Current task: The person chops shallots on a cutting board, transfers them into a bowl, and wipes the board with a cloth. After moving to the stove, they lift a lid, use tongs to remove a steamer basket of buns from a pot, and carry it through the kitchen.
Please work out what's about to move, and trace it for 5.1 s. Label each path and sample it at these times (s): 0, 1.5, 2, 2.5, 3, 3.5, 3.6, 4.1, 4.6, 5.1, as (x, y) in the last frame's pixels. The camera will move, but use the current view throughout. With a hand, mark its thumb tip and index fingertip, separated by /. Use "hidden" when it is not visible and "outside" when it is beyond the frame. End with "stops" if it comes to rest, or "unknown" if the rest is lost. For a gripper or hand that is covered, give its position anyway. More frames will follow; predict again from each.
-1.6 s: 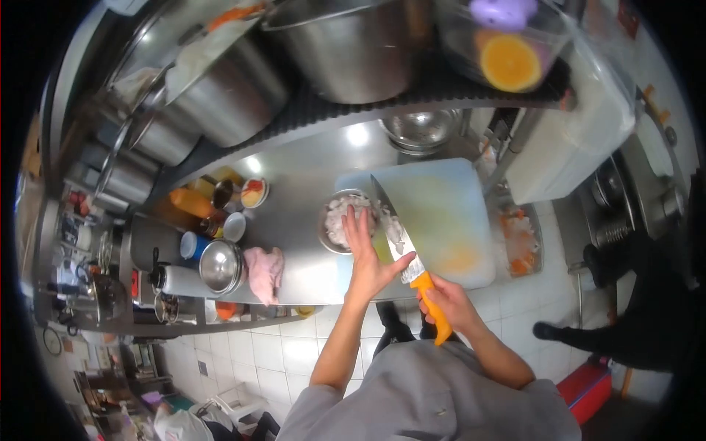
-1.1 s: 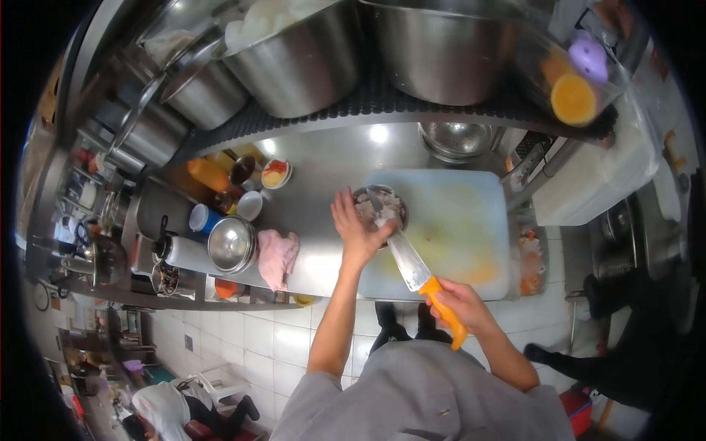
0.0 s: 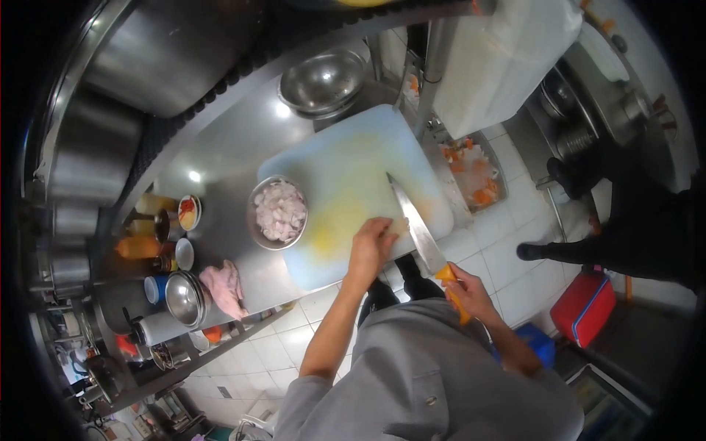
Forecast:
orange-handled chef's knife: (426, 244) (368, 245) (420, 211) (456, 195) (444, 177) (435, 184) (475, 205) (543, 241) (554, 215) (549, 219)
pink cloth: (224, 288) (224, 288) (245, 278) (339, 242) (456, 226) (450, 211) (438, 204) (350, 153) (466, 219) (465, 210)
left hand: (393, 234)/(390, 219) (239, 210)/(216, 209) (253, 272)/(238, 267) (376, 240)/(364, 223) (439, 225)/(471, 226) (453, 195)/(453, 182) (435, 184)/(433, 168) (363, 145)/(326, 133) (453, 214)/(453, 209) (456, 217)/(456, 197)
right hand: (449, 281)/(448, 258) (412, 271)/(396, 252) (451, 245)/(443, 220) (491, 240)/(483, 216) (497, 228)/(501, 185) (499, 238)/(507, 196) (506, 247)/(517, 204) (545, 295)/(568, 261) (557, 276)/(580, 242) (552, 282)/(573, 247)

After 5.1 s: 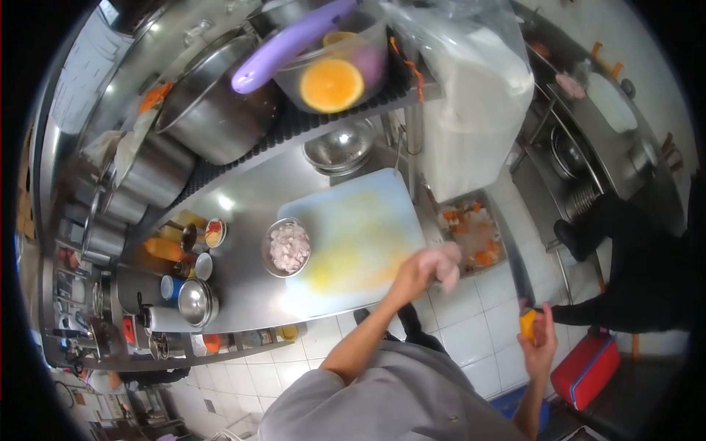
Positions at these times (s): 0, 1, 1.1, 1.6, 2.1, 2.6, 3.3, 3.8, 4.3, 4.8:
orange-handled chef's knife: (520, 276) (521, 283) (517, 281) (398, 245) (422, 308) (375, 220) (382, 227) stops
pink cloth: (441, 265) (404, 215) (419, 249) (432, 265) (326, 280) (235, 328) (261, 248) (247, 290) stops
left hand: (432, 270)/(434, 252) (414, 236)/(415, 216) (425, 272)/(431, 257) (437, 269)/(435, 250) (307, 271)/(301, 259) (217, 328)/(212, 317) (270, 251)/(266, 240) (238, 293)/(233, 283) unknown
right hand: (519, 336)/(544, 302) (520, 343)/(543, 311) (516, 342)/(538, 309) (446, 290)/(446, 255) (456, 333)/(464, 299) (399, 248)/(394, 222) (370, 243)/(369, 215) outside unknown

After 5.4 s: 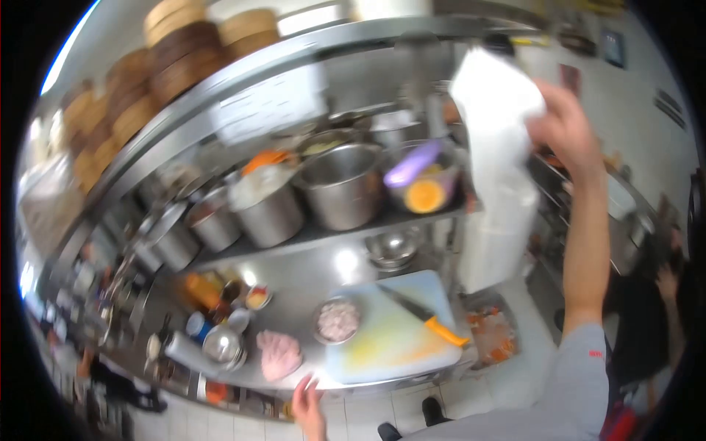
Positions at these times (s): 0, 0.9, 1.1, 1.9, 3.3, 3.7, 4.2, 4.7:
small steel bowl: (336, 321) (336, 321) (336, 321) (336, 321) (285, 377) outside (175, 430) (116, 372)
chopped pale pink pieces: (338, 321) (338, 321) (338, 321) (338, 321) (298, 366) (281, 440) (194, 431) (129, 372)
white paper towel: (495, 105) (338, 409) (297, 384) (353, 371) outside outside hidden hidden
left hand: (310, 388)/(307, 377) (307, 369)/(317, 347) (268, 379)/(284, 351) (363, 367)/(354, 360) outside outside outside unknown
right hand: (521, 123)/(517, 122) (303, 416)/(285, 372) outside/(308, 413) (384, 400)/(370, 382) (307, 368)/(308, 366) (276, 439)/(276, 436) (186, 425)/(188, 425) unknown

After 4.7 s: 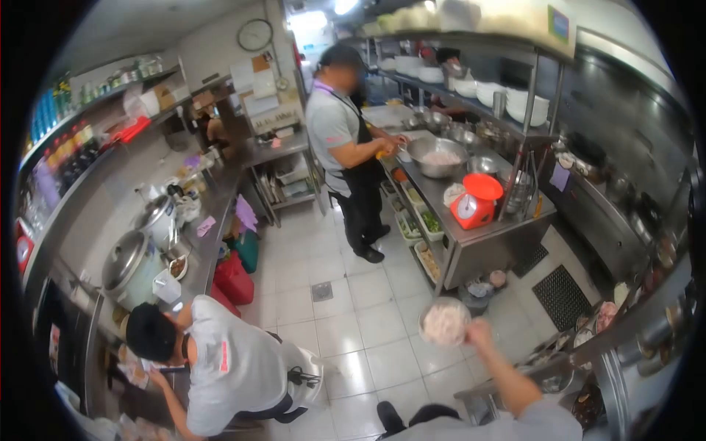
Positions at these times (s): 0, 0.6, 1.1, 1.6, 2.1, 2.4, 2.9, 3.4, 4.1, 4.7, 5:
small steel bowl: (484, 279) (447, 132) (432, 131) (447, 127) (462, 138) hidden hidden hidden hidden hidden hidden
chopped pale pink pieces: (479, 284) (455, 141) (438, 162) (438, 162) (438, 162) (438, 162) hidden hidden hidden hidden hidden
white paper towel: hidden hidden hidden hidden (354, 251) (468, 269) outside outside hidden hidden hidden

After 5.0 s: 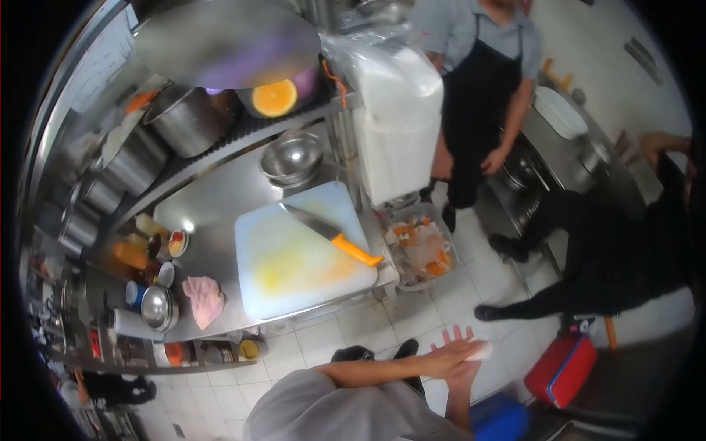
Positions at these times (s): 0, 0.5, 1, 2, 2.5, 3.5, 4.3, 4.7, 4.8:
white paper towel: (481, 352) (459, 302) hidden hidden hidden hidden hidden hidden hidden
left hand: (476, 354)/(482, 337) (433, 301)/(435, 298) (503, 232)/(501, 235) (510, 141)/(508, 142) (494, 93)/(496, 100) (495, 62)/(496, 67) outside stops
right hand: (482, 343)/(465, 328) (468, 285)/(459, 290) (479, 247)/(472, 245) (513, 91)/(510, 83) (534, 82)/(529, 80) (549, 54)/(549, 54) (470, 37)/(470, 39) (466, 32)/(465, 32) (464, 32)/(462, 32)

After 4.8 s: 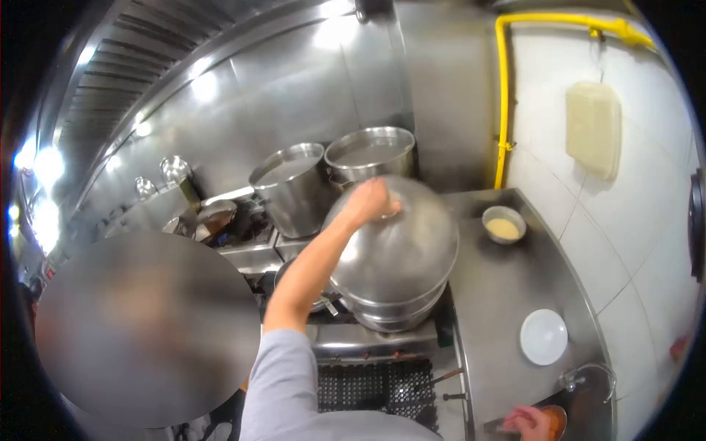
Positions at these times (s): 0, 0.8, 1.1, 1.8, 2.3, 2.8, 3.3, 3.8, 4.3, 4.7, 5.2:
domed steel steamer lid: (394, 240) (317, 162) (316, 158) stops
metal tongs: hidden hidden hidden hidden (437, 394) (392, 242) (375, 216) (394, 222) (562, 309) (576, 343) (450, 253)
bamboo steamer basket of buns: hidden (372, 237) (372, 237) (372, 237) (372, 237) (372, 237) (367, 234) (375, 227) (528, 290) (548, 324) (481, 300)
left hand: (398, 201)/(379, 189) (309, 116)/(296, 108) (299, 115)/(297, 110) (300, 344)/(316, 339) (330, 394)/(328, 395) (314, 399)/(315, 400) (308, 384)/(310, 387) (316, 398)/(316, 402) (345, 386)/(346, 388) (347, 379)/(352, 387) (332, 391)/(333, 394)
right hand: (513, 421)/(513, 408) (416, 415)/(418, 413) (417, 425)/(417, 423) (462, 396)/(457, 398) (427, 418)/(430, 398) (398, 246)/(390, 234) (375, 223)/(379, 222) (400, 225)/(403, 226) (565, 312)/(566, 315) (574, 346)/(574, 349) (461, 256)/(454, 246)

